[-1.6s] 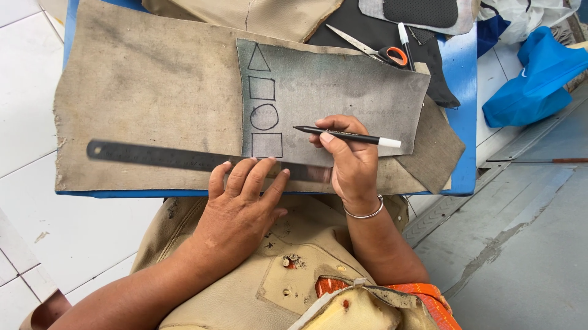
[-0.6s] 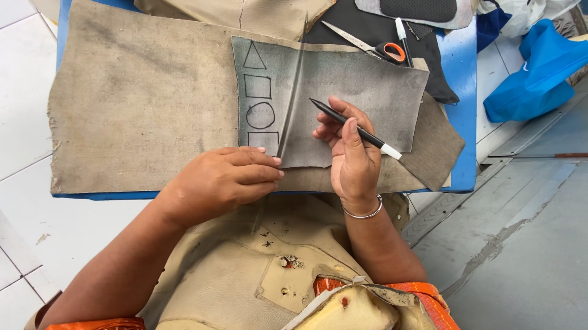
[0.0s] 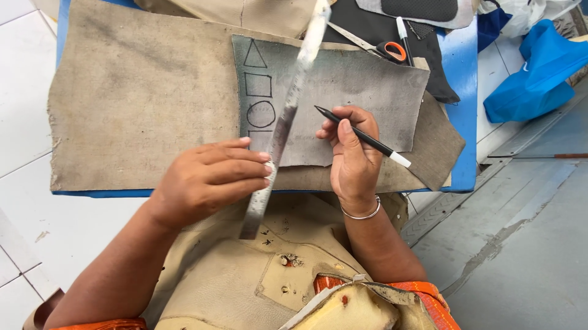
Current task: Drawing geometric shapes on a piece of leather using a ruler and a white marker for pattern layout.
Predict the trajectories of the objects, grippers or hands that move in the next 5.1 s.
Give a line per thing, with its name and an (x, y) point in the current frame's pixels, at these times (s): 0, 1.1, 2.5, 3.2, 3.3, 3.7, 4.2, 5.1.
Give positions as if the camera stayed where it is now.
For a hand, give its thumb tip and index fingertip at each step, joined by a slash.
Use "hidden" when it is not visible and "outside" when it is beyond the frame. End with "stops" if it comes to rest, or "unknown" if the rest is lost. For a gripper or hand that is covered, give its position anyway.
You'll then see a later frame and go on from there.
long steel ruler: (287, 117) (269, 125) (279, 127) stops
black marker with white end cap: (362, 136) (343, 144) (326, 149) (329, 155) (329, 153) (325, 151) (328, 151) (328, 159)
left hand: (257, 183)/(268, 188) (272, 175)/(269, 121) (279, 176)/(281, 122) stops
right hand: (347, 122)/(337, 110) (316, 138)/(315, 129) (303, 140)/(302, 137) (302, 149)/(302, 150) (304, 144)/(303, 143) (301, 140)/(301, 138) (303, 142)/(303, 139) (303, 152)/(303, 152)

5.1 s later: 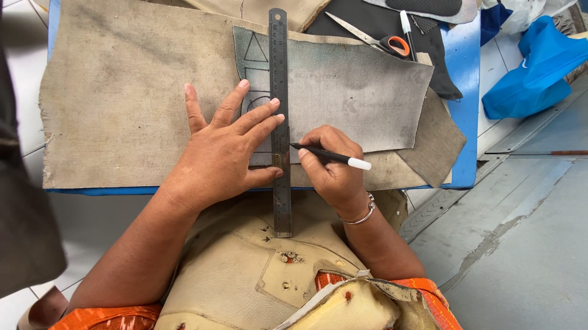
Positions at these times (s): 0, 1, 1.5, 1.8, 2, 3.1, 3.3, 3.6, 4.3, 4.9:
long steel ruler: (281, 123) (280, 122) (266, 124) (264, 121) (259, 116) (268, 153) (267, 152) (266, 159) stops
black marker with white end cap: (331, 156) (340, 152) (313, 167) (316, 169) (311, 171) (342, 153) (343, 149) (341, 153) (343, 147) (335, 150)
left hand: (281, 173)/(281, 117) (281, 173)/(281, 117) (288, 175)/(263, 124) (271, 164)/(255, 138) (271, 160)/(256, 151) (300, 204)/(303, 167) (300, 208)/(303, 165) stops
right hand: (305, 148)/(305, 148) (310, 150)/(308, 148) (290, 187)/(300, 147) (301, 183)/(300, 149) (303, 186)/(295, 152) (333, 144)/(319, 144) (327, 151)/(321, 139) (326, 151)/(319, 141) (312, 145)/(312, 147) (307, 149)/(306, 148)

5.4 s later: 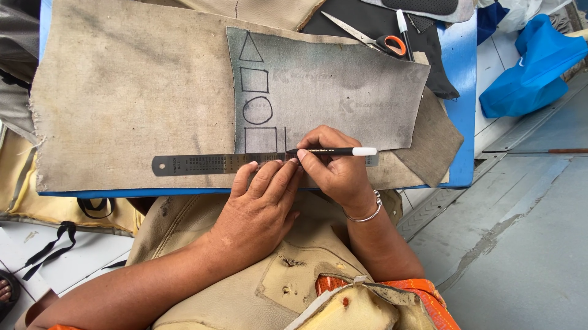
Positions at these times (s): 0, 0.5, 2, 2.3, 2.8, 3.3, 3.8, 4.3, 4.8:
long steel ruler: (265, 161) (264, 161) (278, 153) (278, 142) (303, 117) (297, 127) stops
black marker with white end cap: (332, 151) (343, 148) (348, 158) (340, 177) (348, 183) (371, 141) (359, 148) stops
left hand: (296, 213)/(299, 169) (296, 211)/(299, 168) (307, 209)/(314, 172) (302, 193)/(304, 165) (310, 172)/(310, 137) (305, 173)/(301, 116) stops
right hand: (303, 150)/(303, 150) (314, 146)/(314, 152) (325, 163)/(326, 135) (328, 187)/(325, 164) (344, 177)/(327, 163) (348, 134)/(334, 127) (330, 146)/(329, 150) (327, 145)/(326, 151) (331, 139)/(331, 138)

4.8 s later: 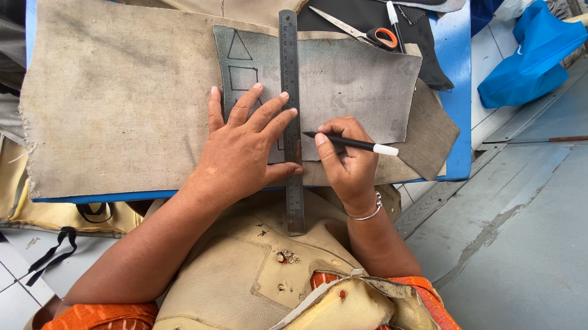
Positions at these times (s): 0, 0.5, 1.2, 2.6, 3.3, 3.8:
long steel ruler: (291, 123) (292, 123) (291, 123) (275, 126) (247, 135) (237, 136)
black marker with white end cap: (350, 142) (342, 140) (341, 144) (375, 123) (396, 119) (385, 119)
left hand: (300, 171)/(292, 111) (300, 171)/(291, 109) (300, 171)/(291, 109) (268, 143)/(294, 120) (264, 146)/(249, 135) (290, 174)/(289, 135)
right hand: (322, 134)/(322, 133) (317, 129)/(319, 126) (316, 135)/(317, 134) (353, 119)/(351, 115) (382, 114)/(369, 104) (357, 111)/(351, 100)

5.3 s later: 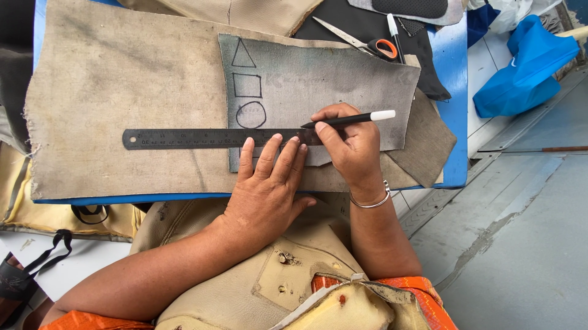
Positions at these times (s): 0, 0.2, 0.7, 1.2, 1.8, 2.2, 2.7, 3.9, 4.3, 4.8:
black marker with white end cap: (348, 120) (336, 122) (347, 116) (346, 118) (333, 122) (325, 124) (335, 122) (322, 125) (322, 126) (327, 124)
right hand: (322, 122)/(315, 122) (310, 125)/(303, 123) (320, 120)/(314, 121) (322, 123)/(314, 123) (312, 125)/(306, 124) (302, 127)/(295, 124) (309, 123)/(301, 121) (299, 128)/(294, 125) stops

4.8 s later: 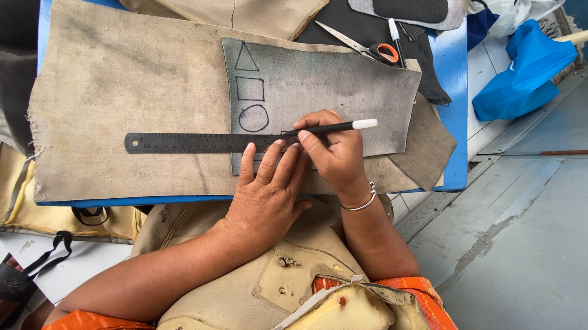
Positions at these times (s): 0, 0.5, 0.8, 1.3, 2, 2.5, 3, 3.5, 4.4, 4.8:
long steel ruler: (240, 143) (245, 130) (253, 123) (267, 123) (274, 132) stops
black marker with white end cap: (330, 128) (353, 131) (332, 144) (331, 138) (346, 129) (340, 124) (337, 124) (330, 122) (324, 135) (323, 138)
left hand: (308, 205)/(306, 153) (317, 200)/(308, 157) (308, 185)/(311, 158) (307, 181)/(295, 172) (268, 161)/(264, 102) (258, 151)/(283, 94) stops
right hand: (305, 131)/(298, 130) (333, 119)/(323, 100) (315, 138)/(308, 118) (315, 139)/(311, 111) (334, 118)/(320, 98) (321, 117)/(315, 109) (318, 116)/(316, 111) (312, 116)/(311, 109) (305, 128)/(302, 124) (304, 132)/(301, 130)

